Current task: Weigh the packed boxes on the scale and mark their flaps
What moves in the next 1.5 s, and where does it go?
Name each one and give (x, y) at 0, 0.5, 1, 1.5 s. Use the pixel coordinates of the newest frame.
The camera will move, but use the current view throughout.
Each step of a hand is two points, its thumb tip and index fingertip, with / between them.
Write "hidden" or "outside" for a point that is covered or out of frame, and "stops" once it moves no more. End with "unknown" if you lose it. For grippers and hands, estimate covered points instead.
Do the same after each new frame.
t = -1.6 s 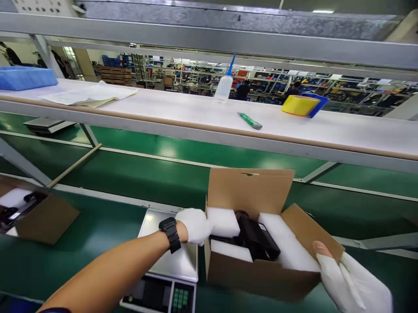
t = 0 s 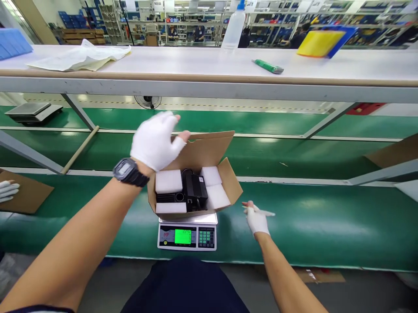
cardboard box with foam and black device: (191, 184) (187, 196) (184, 198) (183, 198)
white marker pen: hidden (249, 195) (207, 181) (209, 181)
left hand: (184, 136)/(175, 130) (196, 226)/(196, 207) stops

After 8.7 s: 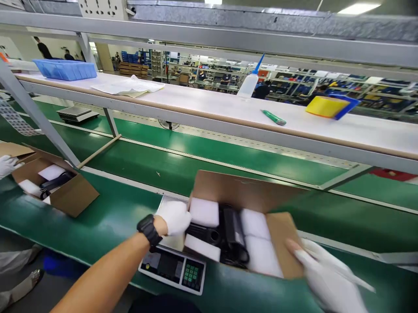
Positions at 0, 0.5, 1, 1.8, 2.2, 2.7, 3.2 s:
cardboard box with foam and black device: (235, 233) (184, 208) (184, 208) (185, 212) stops
white marker pen: hidden hidden hidden (226, 233) (195, 202) stops
left hand: (187, 213)/(184, 222) (126, 210)/(131, 217) unknown

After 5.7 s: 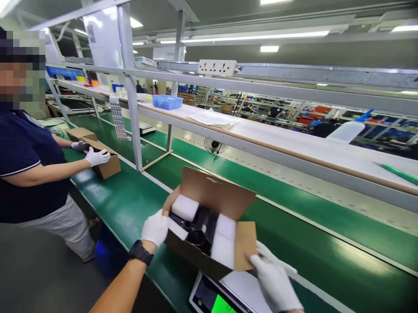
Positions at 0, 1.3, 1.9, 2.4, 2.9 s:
cardboard box with foam and black device: (206, 228) (166, 240) (170, 238) stops
white marker pen: (276, 262) (193, 290) stops
left hand: (165, 213)/(166, 219) (131, 234)/(130, 231) (167, 251)/(165, 233) (158, 238)/(157, 241) (159, 234)/(153, 240)
right hand: (247, 251)/(243, 244) (195, 267)/(194, 264) (195, 267)/(193, 263) unknown

